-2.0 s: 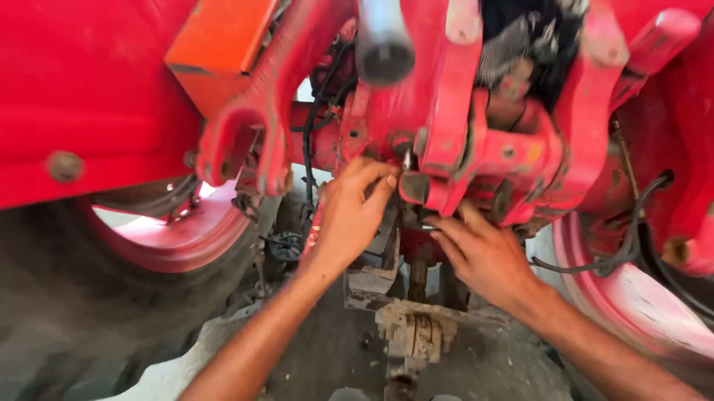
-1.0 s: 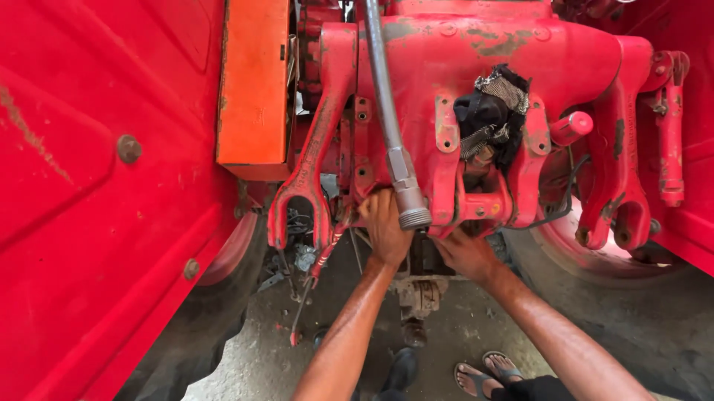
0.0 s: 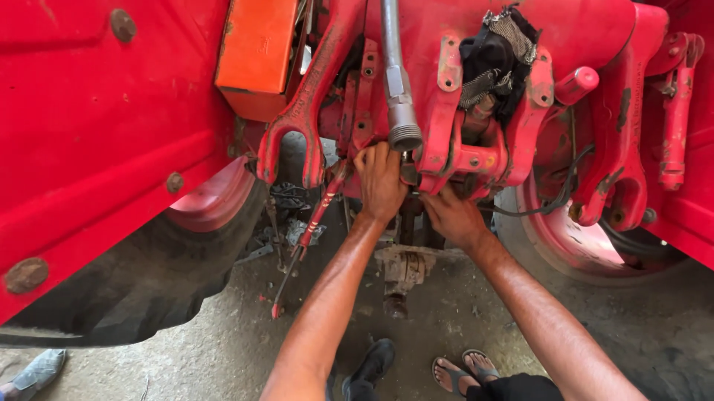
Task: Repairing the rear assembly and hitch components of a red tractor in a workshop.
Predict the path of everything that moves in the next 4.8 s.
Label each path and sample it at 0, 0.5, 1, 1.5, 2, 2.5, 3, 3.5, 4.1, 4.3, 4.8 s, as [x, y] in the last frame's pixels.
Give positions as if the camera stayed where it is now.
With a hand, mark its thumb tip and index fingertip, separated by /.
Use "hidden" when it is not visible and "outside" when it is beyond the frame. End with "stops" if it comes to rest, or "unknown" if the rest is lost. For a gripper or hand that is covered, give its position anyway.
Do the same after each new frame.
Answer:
left hand: [407, 165]/[400, 149] [401, 168]/[400, 150] [401, 166]/[397, 151] [404, 164]/[397, 148] [405, 154]/[394, 133] [396, 172]/[391, 148] [409, 165]/[390, 153] [400, 167]/[388, 152] [401, 170]/[395, 153] stops

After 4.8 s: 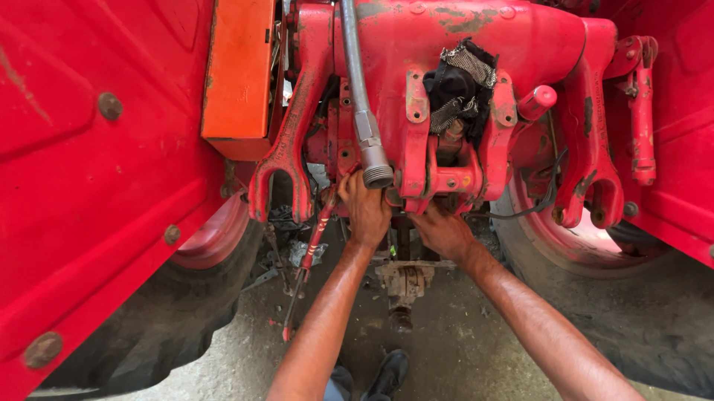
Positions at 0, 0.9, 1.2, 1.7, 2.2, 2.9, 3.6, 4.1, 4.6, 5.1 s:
red forked lift arm: [296, 123] [296, 123] [296, 123] [303, 114] [308, 102] [306, 102] [304, 101] [305, 101] stops
small steel bolt: hidden [350, 226] [331, 191] hidden hidden hidden hidden hidden hidden hidden
left hand: [390, 189]/[385, 173] [311, 219]/[334, 218] [283, 172]/[292, 156] [287, 136]/[294, 126] [286, 108]/[291, 99] [298, 125]/[299, 115] [302, 126]/[301, 126] [303, 127]/[300, 126] [306, 130]/[301, 130] [319, 142]/[316, 137]
right hand: [416, 226]/[407, 213] [355, 236]/[343, 226] [341, 196]/[330, 179] [342, 163]/[348, 166] [345, 162]/[350, 157] [342, 163]/[343, 158] [332, 160]/[336, 152] [338, 161]/[339, 154] [340, 160]/[342, 153] [334, 163]/[334, 160]

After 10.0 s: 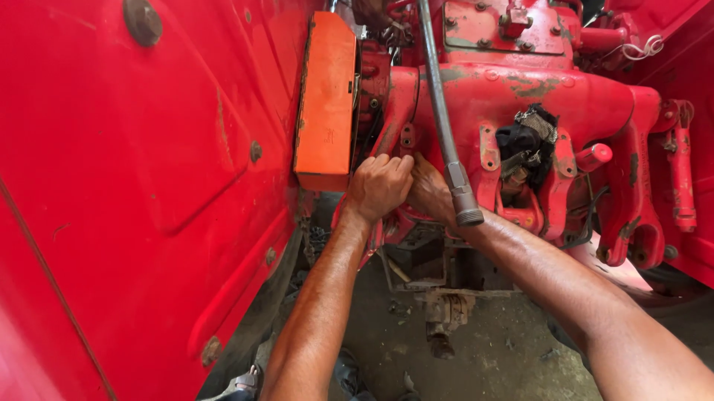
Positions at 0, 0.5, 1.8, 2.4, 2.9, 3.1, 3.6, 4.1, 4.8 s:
black and grey rag: [527, 139] [527, 139] [527, 139] [527, 139] [527, 139] [521, 123] [433, 213] [327, 197] [339, 262]
red forked lift arm: [386, 139] [387, 142] [387, 143] [390, 140] [381, 140] [369, 153] [346, 135] stops
left hand: [408, 171]/[406, 168] [408, 171]/[404, 170] [410, 174]/[408, 169] [412, 173]/[409, 170] [406, 168]/[404, 164] [408, 182]/[406, 176] [389, 204]/[390, 198] [332, 157]/[343, 139] [310, 199]/[320, 183]
right hand: [403, 189]/[406, 188] [405, 187]/[407, 186] [404, 196]/[406, 194] [406, 202]/[402, 195] [446, 250]/[431, 239] [514, 169]/[505, 161] [471, 218]/[464, 197] [306, 187]/[319, 168] [335, 247]/[341, 252]

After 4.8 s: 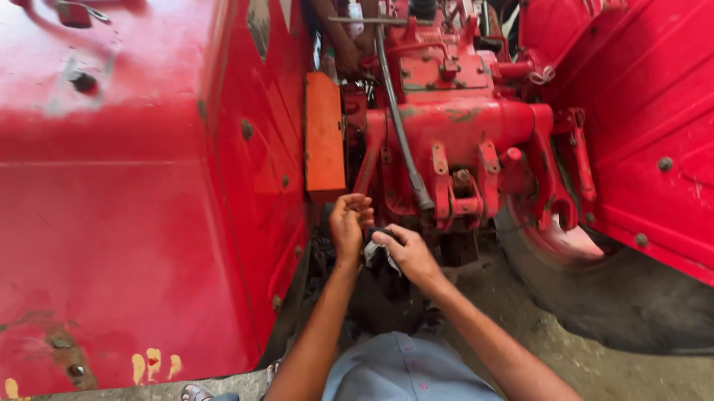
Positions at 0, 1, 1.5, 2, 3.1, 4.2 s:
black and grey rag: [382, 247] [382, 216] [390, 169] [420, 114] [377, 164] [400, 233]
red forked lift arm: [366, 173] [371, 169] [369, 140] [370, 131] [361, 144] [374, 177]
left hand: [354, 210]/[360, 198] [340, 212]/[352, 228] [338, 152]/[350, 172] [334, 146]/[350, 162] [380, 165]/[386, 182] [384, 219]/[382, 218]
right hand: [379, 237]/[381, 241] [385, 204]/[378, 208] [392, 147]/[383, 150] [425, 115]/[428, 87] [376, 187]/[372, 140] [405, 229]/[409, 215]

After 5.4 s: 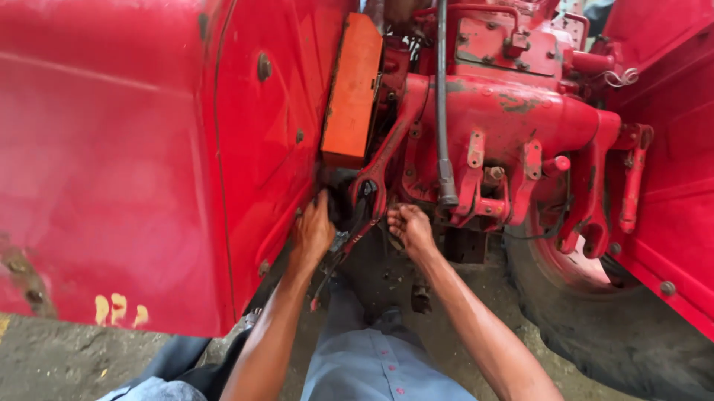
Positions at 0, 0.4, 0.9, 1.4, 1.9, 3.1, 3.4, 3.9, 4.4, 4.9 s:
black and grey rag: [340, 212] [342, 207] [342, 178] [331, 133] [346, 62] [352, 54] [352, 52] [352, 55] [350, 55] [345, 63]
red forked lift arm: [388, 150] [388, 150] [379, 116] [374, 107] [387, 87] [388, 67] stops
small steel bolt: hidden hidden [392, 172] [394, 159] [406, 112] hidden hidden hidden hidden hidden
left hand: [327, 219]/[320, 190] [336, 166]/[339, 169] [324, 132]/[342, 135] [324, 131]/[325, 115] [357, 49]/[353, 36] [361, 43]/[353, 25] [362, 42]/[355, 23] [363, 45]/[356, 26] [359, 46]/[352, 29] [353, 50]/[348, 35]
right hand: [404, 207]/[398, 206] [386, 200]/[381, 198] [396, 170]/[390, 169] [396, 158]/[393, 155] [414, 115]/[405, 112] [373, 91]/[371, 87] [370, 94]/[366, 87] [377, 112]/[370, 102] [391, 123]/[384, 121] [389, 125]/[386, 120]

